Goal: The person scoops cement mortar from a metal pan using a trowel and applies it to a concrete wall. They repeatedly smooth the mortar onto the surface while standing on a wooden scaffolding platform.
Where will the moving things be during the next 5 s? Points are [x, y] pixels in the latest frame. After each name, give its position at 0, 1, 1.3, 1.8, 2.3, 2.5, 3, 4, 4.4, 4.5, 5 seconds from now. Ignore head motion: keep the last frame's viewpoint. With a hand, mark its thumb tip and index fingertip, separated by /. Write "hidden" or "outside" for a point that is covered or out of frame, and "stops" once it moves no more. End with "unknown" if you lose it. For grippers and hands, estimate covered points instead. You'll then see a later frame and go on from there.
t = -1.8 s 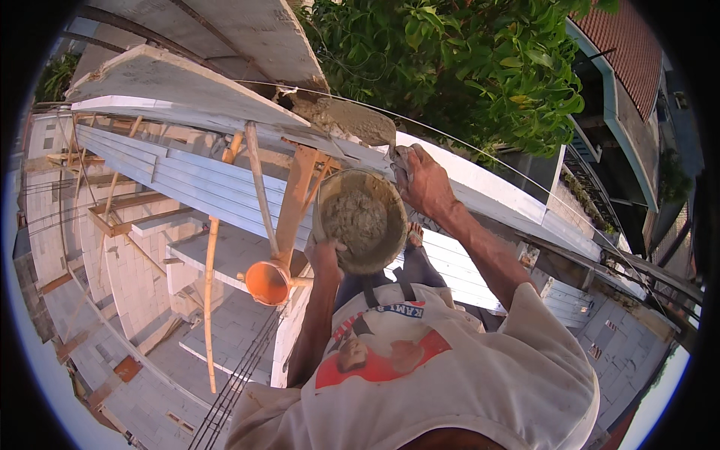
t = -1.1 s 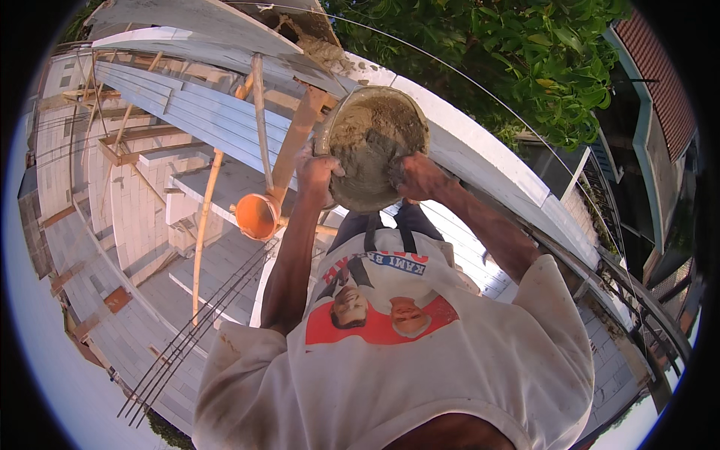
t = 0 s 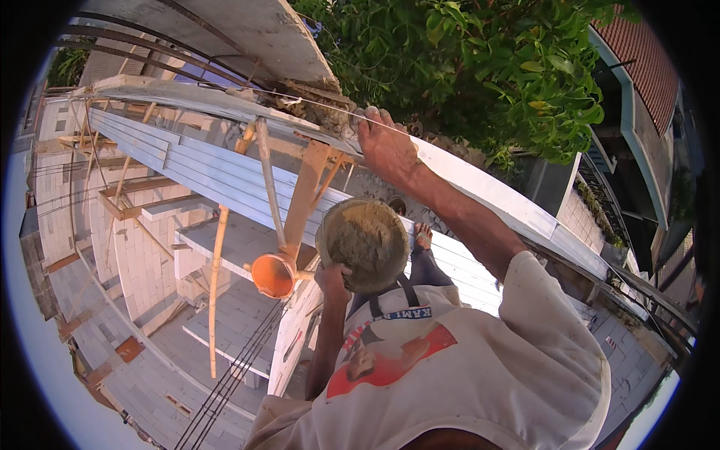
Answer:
grey mortar bucket: [362, 244] [351, 245] [350, 245] [344, 249] [349, 251] [350, 247] [346, 248] [344, 240] [352, 228] [353, 227] [369, 226]
metal masonry trowel: [334, 116] [338, 118] [352, 127] [349, 120] [350, 118] [337, 118] [334, 114] [376, 142] [367, 205] [369, 210] [376, 242]
left hand: [344, 268]/[337, 256] [332, 268]/[324, 261] [331, 272]/[325, 265] [327, 276]/[320, 268] [331, 276]/[326, 269] [331, 273]/[326, 268] [328, 275]/[323, 267] [328, 265]/[322, 256] [333, 253]/[324, 235] [333, 253]/[323, 233] [343, 251]/[336, 233]
right hand: [369, 143]/[367, 122] [348, 159]/[348, 155] [397, 165]/[396, 159] [381, 170]/[383, 158] [373, 164]/[376, 158] [354, 156]/[355, 151] [370, 142]/[371, 137] [411, 195]/[413, 168] [399, 220]/[395, 206] [400, 221]/[396, 208] [404, 250]/[396, 240]

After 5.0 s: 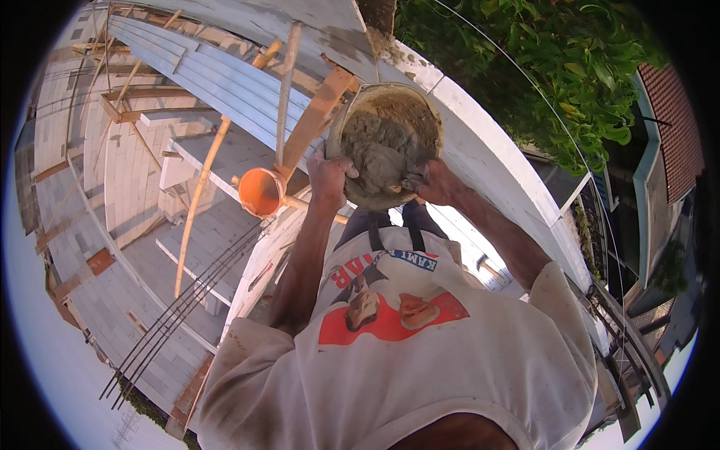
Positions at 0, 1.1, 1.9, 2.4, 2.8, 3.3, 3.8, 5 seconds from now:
grey mortar bucket: [384, 145] [363, 163] [397, 140] [399, 137] [386, 158] [381, 151] [401, 139] [387, 154]
metal masonry trowel: [382, 169] [390, 19] [404, 157] [399, 154] [429, 70] [430, 68] [419, 126] [419, 58]
left hand: [349, 163]/[346, 143] [335, 183]/[330, 169] [360, 155]/[361, 132] [364, 157]/[360, 140] [358, 177]/[351, 165] [352, 169]/[347, 154] [365, 158]/[364, 140] [359, 173]/[351, 158]
right hand: [411, 184]/[404, 173] [410, 72]/[419, 58] [434, 172]/[432, 165] [432, 181]/[431, 173] [466, 104]/[464, 100] [456, 133]/[467, 115] [440, 162]/[440, 160] [451, 85]/[458, 95]

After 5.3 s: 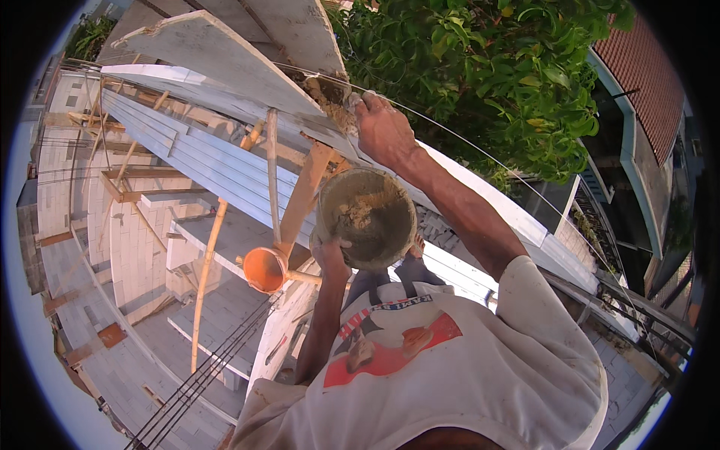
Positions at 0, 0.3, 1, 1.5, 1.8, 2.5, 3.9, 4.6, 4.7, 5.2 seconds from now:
grey mortar bucket: [366, 217] [371, 204] [381, 196] [393, 200] [388, 197] [360, 222] [372, 198] [373, 202] [375, 205] [380, 194]
metal masonry trowel: [335, 93] [396, 195] [400, 177] [384, 219] [387, 220] [327, 92] [377, 170] [377, 214] [372, 217] [381, 218]
left hand: [341, 240]/[334, 227] [341, 227]/[333, 212] [354, 229]/[346, 211] [359, 230]/[353, 204] [357, 208]/[348, 195] [338, 240]/[326, 227] [337, 224]/[331, 199] [347, 244]/[339, 224] [344, 242]/[338, 221] [346, 207]/[335, 196]
right hand: [363, 125]/[364, 107] [440, 220]/[439, 200] [420, 216]/[422, 214] [413, 240]/[407, 232] [422, 242]/[418, 242] [353, 116]/[353, 98] [415, 210]/[411, 195] [405, 227]/[395, 214] [404, 239]/[399, 228] [417, 241]/[422, 252]

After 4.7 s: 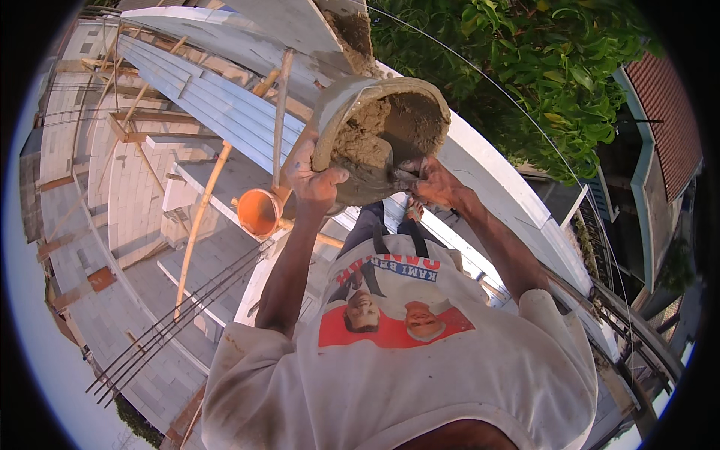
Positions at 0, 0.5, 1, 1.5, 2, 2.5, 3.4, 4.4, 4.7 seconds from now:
grey mortar bucket: [377, 137] [384, 136] [372, 169] [363, 145] [371, 140] [360, 149] [374, 131] [354, 181] [353, 168]
metal masonry trowel: [372, 159] [382, 157] [358, 39] [390, 145] [378, 126] [354, 168] [378, 151] [367, 45] [385, 56]
left hand: [339, 171]/[336, 148] [348, 143]/[338, 133] [348, 185]/[336, 169] [331, 166]/[326, 149] [330, 152]/[330, 128] [320, 172]/[320, 158] [335, 169]/[328, 156] [329, 191]/[321, 184] [328, 187]/[318, 175]
right hand: [403, 186]/[399, 175] [416, 185]/[419, 198] [384, 60]/[388, 58] [425, 179]/[425, 164] [402, 166]/[401, 158] [391, 207]/[386, 194] [403, 181]/[398, 163] [392, 94]/[394, 77] [406, 123]/[411, 103]

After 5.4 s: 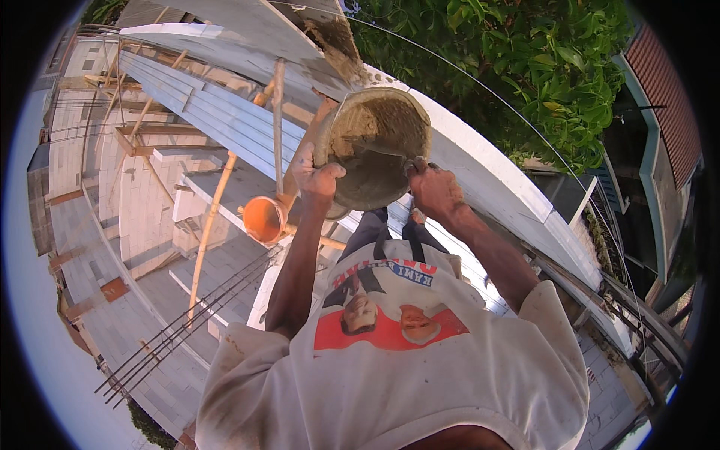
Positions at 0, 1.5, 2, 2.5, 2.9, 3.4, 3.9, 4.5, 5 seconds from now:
grey mortar bucket: [372, 147] [368, 168] [345, 187] [336, 192] [337, 184] [332, 182] [340, 178] [413, 109] [536, 126]
metal masonry trowel: [382, 153] [379, 147] [365, 79] [351, 62] [347, 69] [350, 69] [349, 71] [467, 153] [501, 218]
left hand: [335, 167]/[332, 152] [345, 178]/[339, 172] [332, 201]/[322, 197] [321, 206]/[312, 199] [323, 198]/[313, 194] [320, 196]/[310, 193] [321, 191]/[312, 184] [363, 122]/[362, 106] [508, 137]/[493, 116]
right hand: [420, 183]/[415, 170] [415, 179]/[406, 179] [378, 119]/[383, 106] [371, 102]/[373, 99] [382, 108]/[379, 95] [371, 105]/[373, 100] [356, 108]/[357, 106] [463, 227]/[477, 198] [480, 271]/[495, 252]

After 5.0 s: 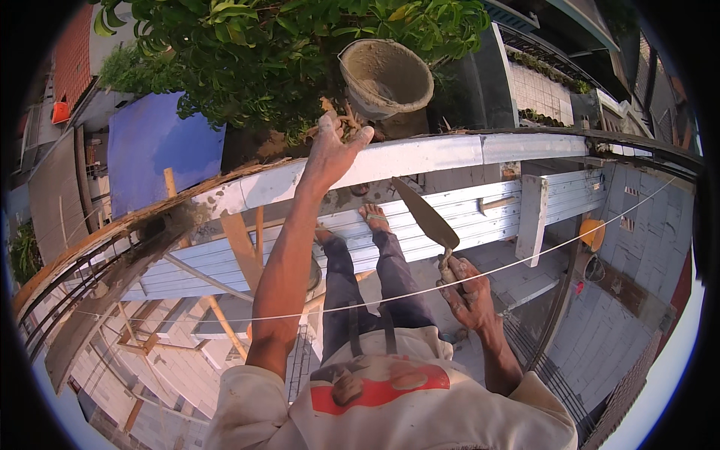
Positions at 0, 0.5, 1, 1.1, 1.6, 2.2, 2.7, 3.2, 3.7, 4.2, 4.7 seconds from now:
grey mortar bucket: [386, 79] [363, 113] hidden hidden hidden hidden hidden hidden hidden hidden hidden
metal masonry trowel: [429, 217] [378, 224] [310, 237] [282, 230] [206, 209] [193, 218] [177, 223] [190, 211] [182, 221] [325, 220] [422, 197]
left hand: [365, 129]/[335, 116] [335, 319]/[324, 319] [330, 324]/[333, 329] [324, 318]/[322, 318] [320, 331]/[322, 330] [313, 345]/[317, 348] [311, 349]/[310, 346] [314, 348]/[310, 346] [311, 337]/[313, 332] [367, 314]/[364, 314] [316, 283]/[324, 289]
right hand: [444, 289]/[447, 260] [412, 285]/[408, 266] [358, 286]/[349, 268] [330, 275]/[320, 258] [244, 228]/[249, 214] [232, 236]/[229, 226] [208, 216]/[211, 212] [228, 235]/[231, 226] [212, 233]/[216, 226] [363, 238]/[368, 235] [453, 220]/[446, 214]

